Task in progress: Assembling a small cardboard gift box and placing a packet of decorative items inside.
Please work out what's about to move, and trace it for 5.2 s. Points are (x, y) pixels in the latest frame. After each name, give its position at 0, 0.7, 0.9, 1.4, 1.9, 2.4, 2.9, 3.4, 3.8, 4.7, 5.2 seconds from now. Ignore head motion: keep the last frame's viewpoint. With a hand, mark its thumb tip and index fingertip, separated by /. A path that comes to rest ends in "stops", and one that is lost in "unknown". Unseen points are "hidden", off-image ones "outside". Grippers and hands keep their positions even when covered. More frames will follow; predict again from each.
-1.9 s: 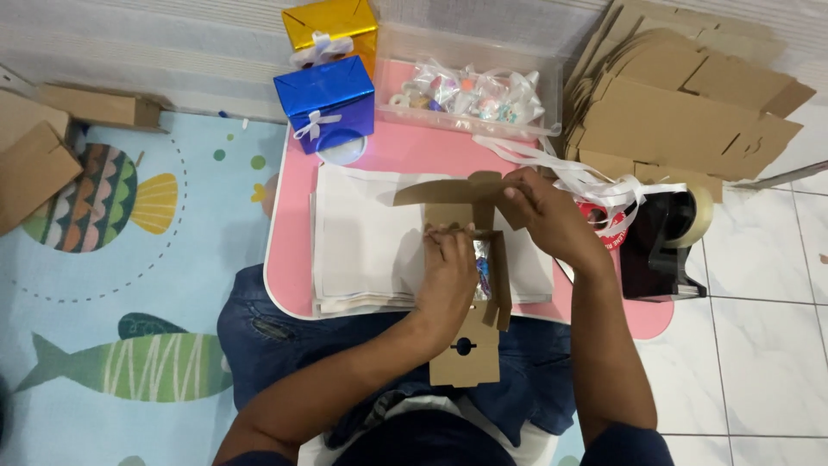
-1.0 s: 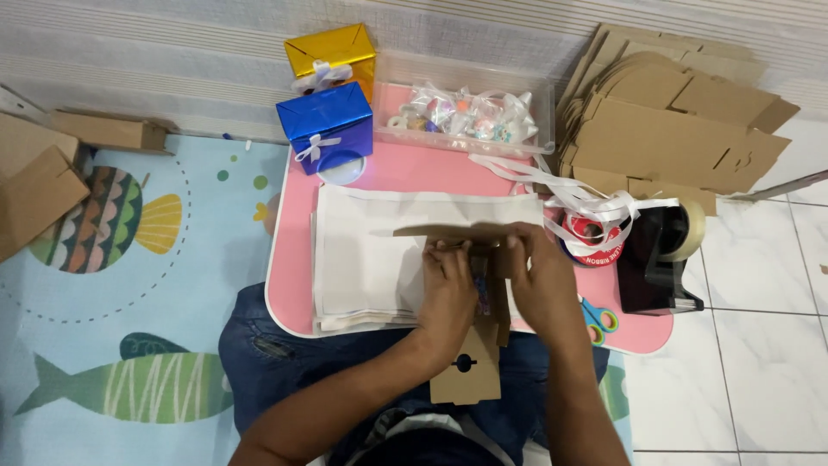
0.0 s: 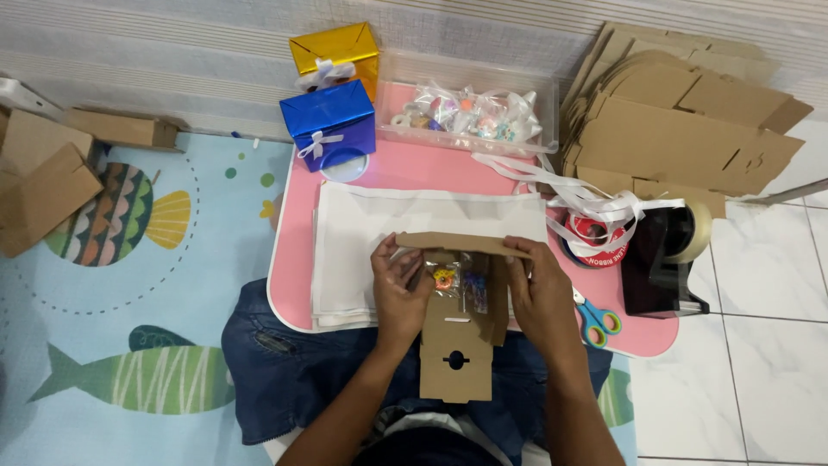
small brown cardboard box: (459, 290) (463, 280) (463, 281) (465, 284) (467, 289) (469, 287) (468, 288) (469, 288) (473, 283) (472, 256) (472, 254)
left hand: (430, 277)/(391, 239) (430, 276)/(415, 252) (429, 276)/(425, 254) (430, 275)/(431, 254) (435, 273)/(427, 235) (435, 275)/(440, 230) (445, 282)/(443, 236) (453, 293)/(446, 256) (449, 287)/(429, 238) (450, 259)/(425, 214) (450, 259)/(426, 216)
right hand: (514, 254)/(508, 241) (512, 210)/(510, 227) (511, 210)/(510, 226) (511, 226)/(513, 221) (498, 264)/(507, 238) (509, 261)/(507, 244) (495, 274)/(505, 249) (511, 291)/(498, 271) (511, 279)/(524, 244) (491, 261)/(509, 217) (510, 251)/(509, 216)

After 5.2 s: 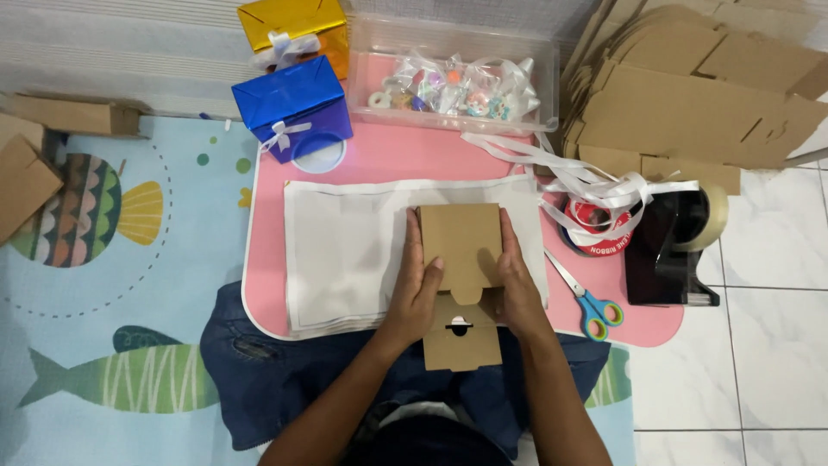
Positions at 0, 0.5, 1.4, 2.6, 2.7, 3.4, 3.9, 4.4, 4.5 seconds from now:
left hand: (437, 261)/(408, 213) (392, 294)/(404, 242) (436, 289)/(445, 249) (432, 288)/(450, 252) (440, 293)/(451, 254) (457, 287)/(461, 269) (458, 286)/(457, 263) stops
right hand: (503, 254)/(502, 209) (527, 294)/(534, 248) (481, 287)/(482, 268) (482, 352)/(481, 298) (484, 338)/(484, 298) (491, 307)/(507, 303) (491, 304)/(505, 298) (491, 288)/(510, 286) (491, 287)/(510, 285)

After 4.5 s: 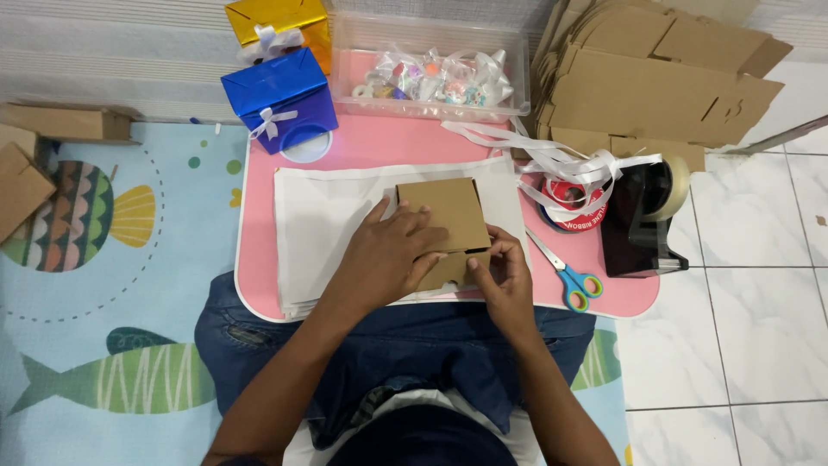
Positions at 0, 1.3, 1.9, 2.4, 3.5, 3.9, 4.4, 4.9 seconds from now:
small brown cardboard box: (444, 225) (440, 225) (437, 218) (435, 220) (425, 286) (413, 284) (406, 281) (403, 284)
left hand: (444, 256)/(442, 233) (428, 288)/(431, 232) (427, 269)/(433, 233) (429, 262)/(387, 212) (460, 351)/(425, 272) (420, 308)/(410, 282) (412, 290)/(414, 274) (408, 283)/(410, 265)
right hand: (472, 259)/(490, 256) (459, 282)/(459, 238) (455, 272)/(461, 230) (467, 257)/(485, 213) (491, 337)/(476, 283) (443, 337)/(438, 277) (437, 327)/(431, 276) (437, 318)/(430, 275)

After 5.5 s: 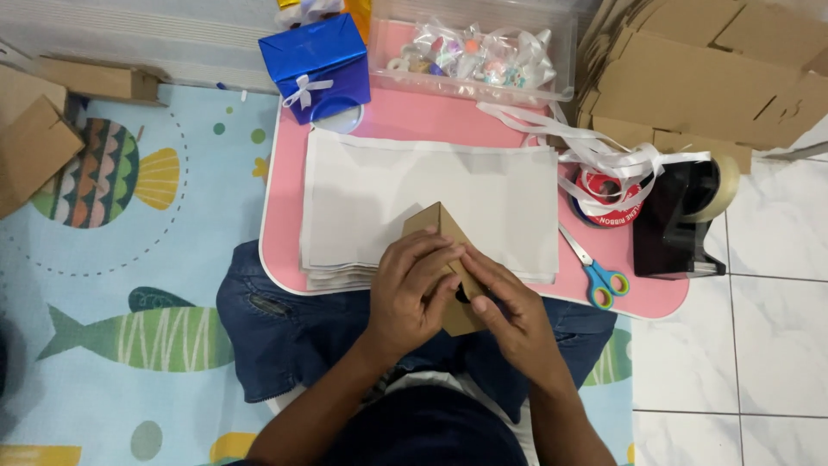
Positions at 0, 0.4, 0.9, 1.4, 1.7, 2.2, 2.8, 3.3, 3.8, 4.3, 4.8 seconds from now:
small brown cardboard box: (445, 265) (444, 264) (449, 261) (449, 262) (448, 265) (438, 269) (463, 290) (472, 309) (469, 318) (476, 304) (473, 288)
left hand: (456, 274)/(460, 248) (462, 270)/(464, 246) (466, 266)/(468, 265) (460, 269)/(462, 263) (455, 268)/(457, 266) (415, 250)/(419, 236) (407, 297)/(440, 275) (436, 333)/(462, 311) (452, 345)/(472, 321) (449, 311)/(424, 237) (447, 288)/(420, 228)
right hand: (474, 299)/(464, 254) (469, 297)/(473, 257) (479, 280)/(479, 250) (474, 276)/(477, 257) (474, 273)/(476, 260) (476, 293)/(467, 258) (528, 323)/(501, 280) (529, 332)/(507, 300) (529, 345)/(505, 325) (558, 330)/(544, 293) (520, 287)/(531, 238)

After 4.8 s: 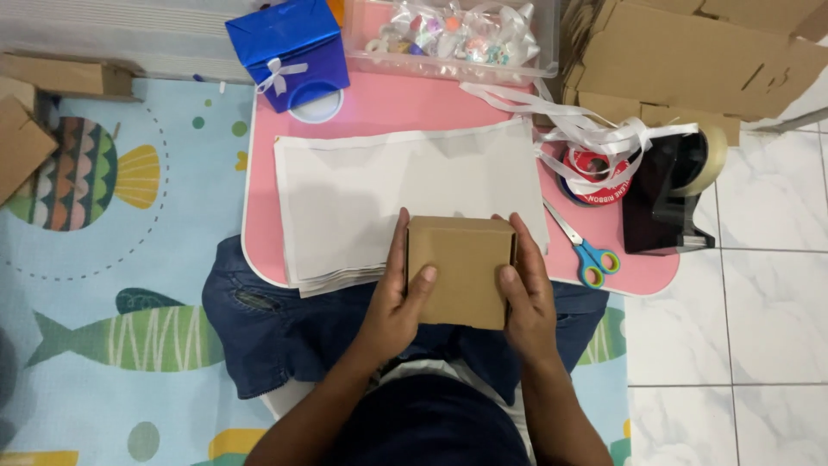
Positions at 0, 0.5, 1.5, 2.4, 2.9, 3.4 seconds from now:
left hand: (433, 273)/(403, 213) (425, 271)/(397, 215) (428, 281)/(400, 221) (460, 303)/(412, 224) (463, 301)/(414, 222) (440, 294)/(416, 221)
right hand: (507, 268)/(517, 218) (507, 264)/(512, 218) (508, 273)/(512, 224) (501, 284)/(524, 228) stops

